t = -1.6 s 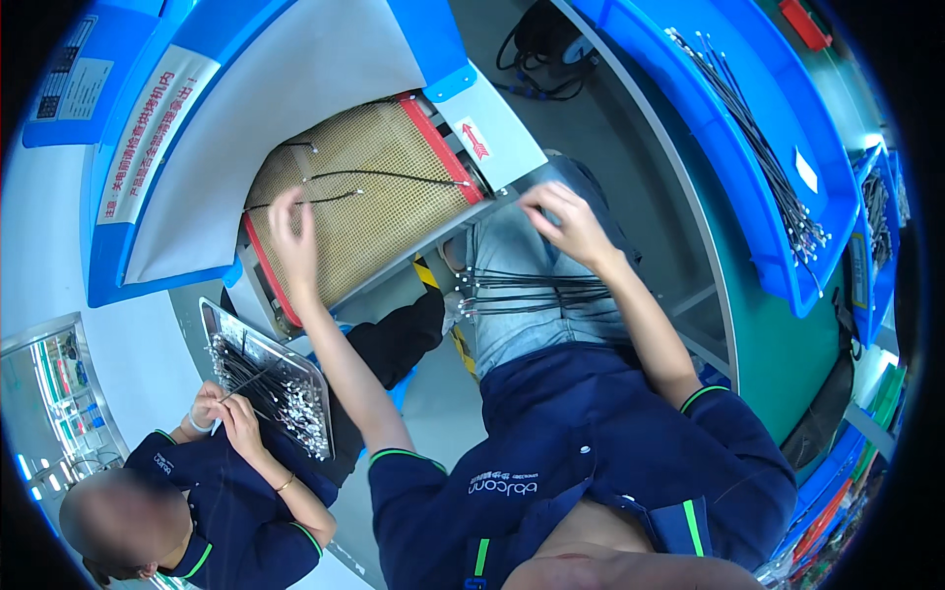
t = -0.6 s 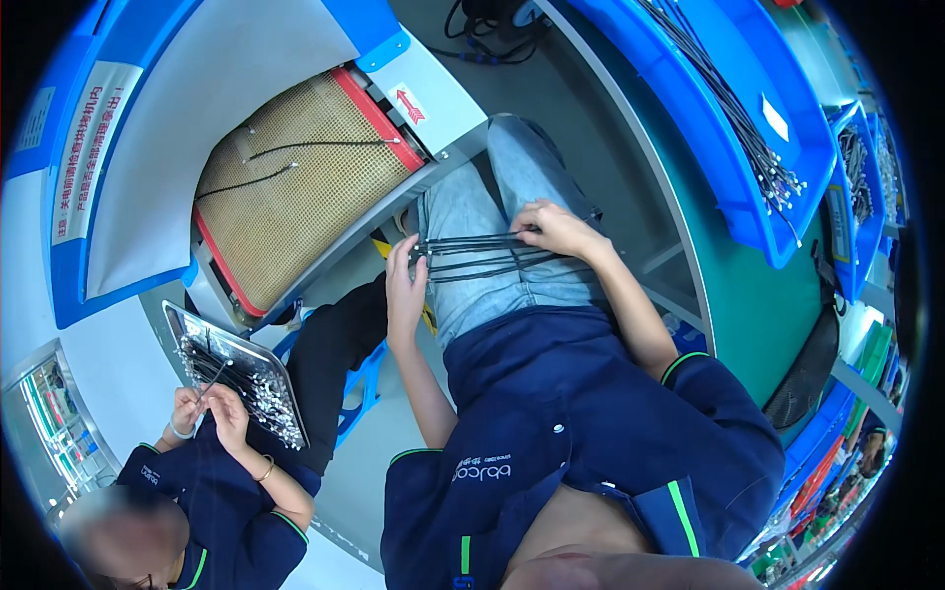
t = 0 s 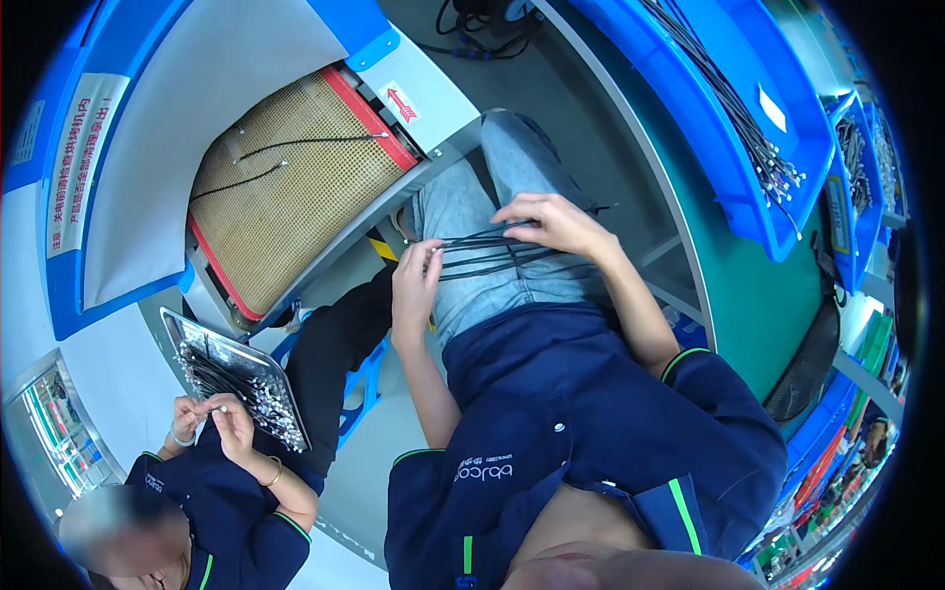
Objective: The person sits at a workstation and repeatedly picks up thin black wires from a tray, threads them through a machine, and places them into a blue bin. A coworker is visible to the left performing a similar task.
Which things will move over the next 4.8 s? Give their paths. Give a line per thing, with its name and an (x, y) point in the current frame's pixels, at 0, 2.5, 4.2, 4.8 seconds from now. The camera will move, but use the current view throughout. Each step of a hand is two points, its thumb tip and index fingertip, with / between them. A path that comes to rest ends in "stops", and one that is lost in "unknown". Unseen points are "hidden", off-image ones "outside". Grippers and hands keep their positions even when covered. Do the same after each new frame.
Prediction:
thin black wire with metal ends: (517, 224) (520, 220) (475, 229) (452, 231)
left hand: (439, 252)/(436, 242) (434, 258)/(433, 250) (361, 283)/(356, 279) (343, 270)/(338, 266)
right hand: (513, 231)/(506, 223) (516, 228)/(510, 219) (554, 210)/(556, 205) (548, 221)/(550, 216)

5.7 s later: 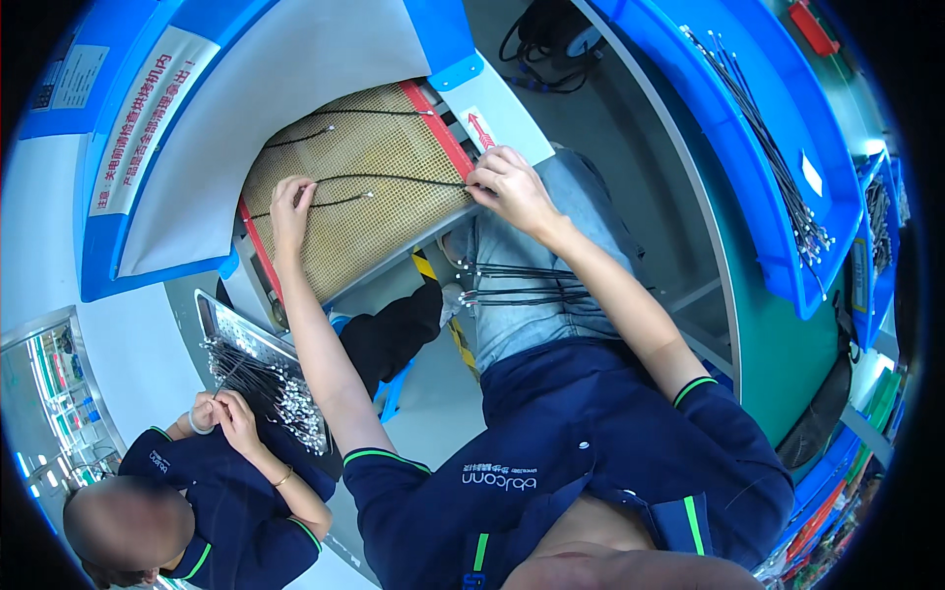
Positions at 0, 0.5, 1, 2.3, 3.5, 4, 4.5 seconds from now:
thin black wire with metal ends: (387, 176) (417, 164) stops
thin black wire with metal ends: hidden hidden (548, 271) (583, 258) (587, 262) (583, 262) (575, 265)
left hand: (311, 186)/(307, 182) (309, 190)/(293, 175) (451, 265)/(449, 248) (503, 277)/(501, 269) (509, 278)/(508, 271) stops
right hand: (474, 191)/(475, 182) (538, 223)/(535, 209) (560, 279)/(559, 266) (554, 269)/(548, 254) (555, 272)/(552, 264) stops

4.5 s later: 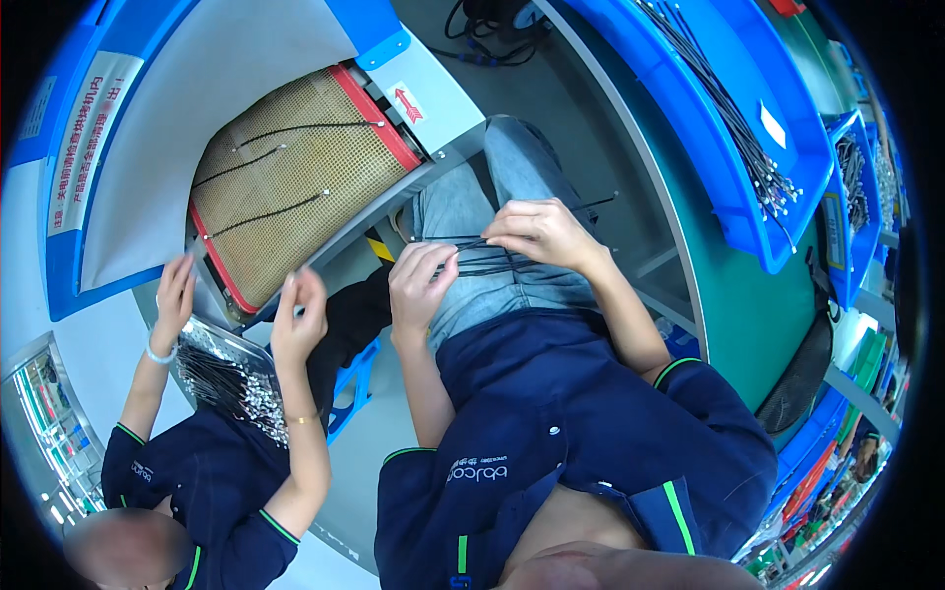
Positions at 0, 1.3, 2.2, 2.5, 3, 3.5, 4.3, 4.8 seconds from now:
thin black wire with metal ends: (517, 232) (474, 212) (466, 230) (468, 232) (461, 236) (440, 244) (324, 174) (317, 139)
left hand: (452, 255)/(450, 247) (366, 274)/(362, 270) (354, 280)/(349, 276) (354, 280)/(349, 276) (353, 280)/(349, 276) (346, 268)/(341, 262) (258, 198)/(255, 194) (258, 152)/(255, 148)
right hand: (496, 243)/(492, 234) (545, 205)/(543, 194) (553, 216)/(551, 210) (555, 221)/(551, 215) (554, 227)/(554, 221) (548, 234)/(545, 231) (424, 179)/(424, 172) (407, 165)/(409, 156)

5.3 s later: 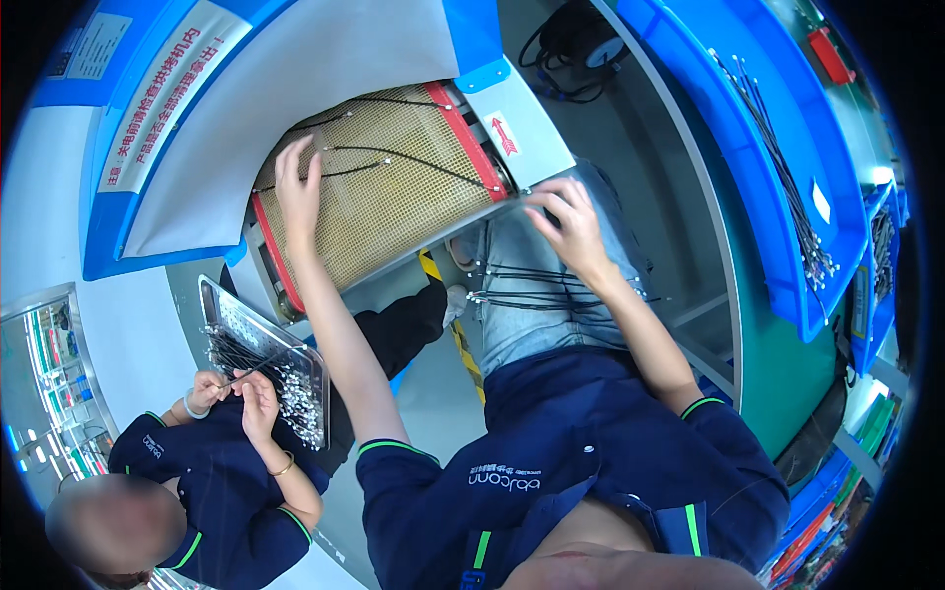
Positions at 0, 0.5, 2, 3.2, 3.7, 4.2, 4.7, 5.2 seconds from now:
thin black wire with metal ends: hidden (562, 272) (620, 267) (641, 243) (640, 262) stops
left hand: (321, 157)/(311, 141) (455, 276)/(453, 260) (547, 320)/(534, 265) (596, 319)/(588, 310) (608, 321)/(604, 309) (599, 330)/(588, 310) (597, 327)/(588, 300) (560, 267)/(551, 250)
right hand: (528, 216)/(531, 205) (571, 280)/(567, 268) (569, 268)/(566, 260) (605, 233)/(606, 229) (597, 255)/(597, 251) (593, 261)/(593, 252) (580, 262)/(579, 253) (576, 264)/(573, 256)

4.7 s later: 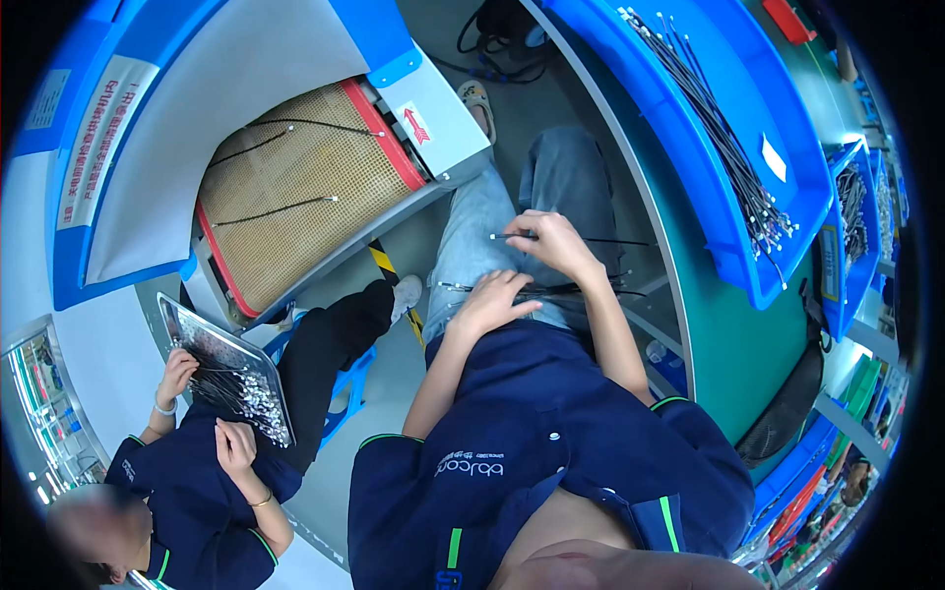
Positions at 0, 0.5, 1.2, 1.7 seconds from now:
thin black wire with metal ends: (573, 239) (566, 238) (545, 225) (540, 228)
left hand: (539, 306)/(530, 279) (489, 249)/(478, 232) (461, 250)/(456, 239) (454, 253)/(451, 244)

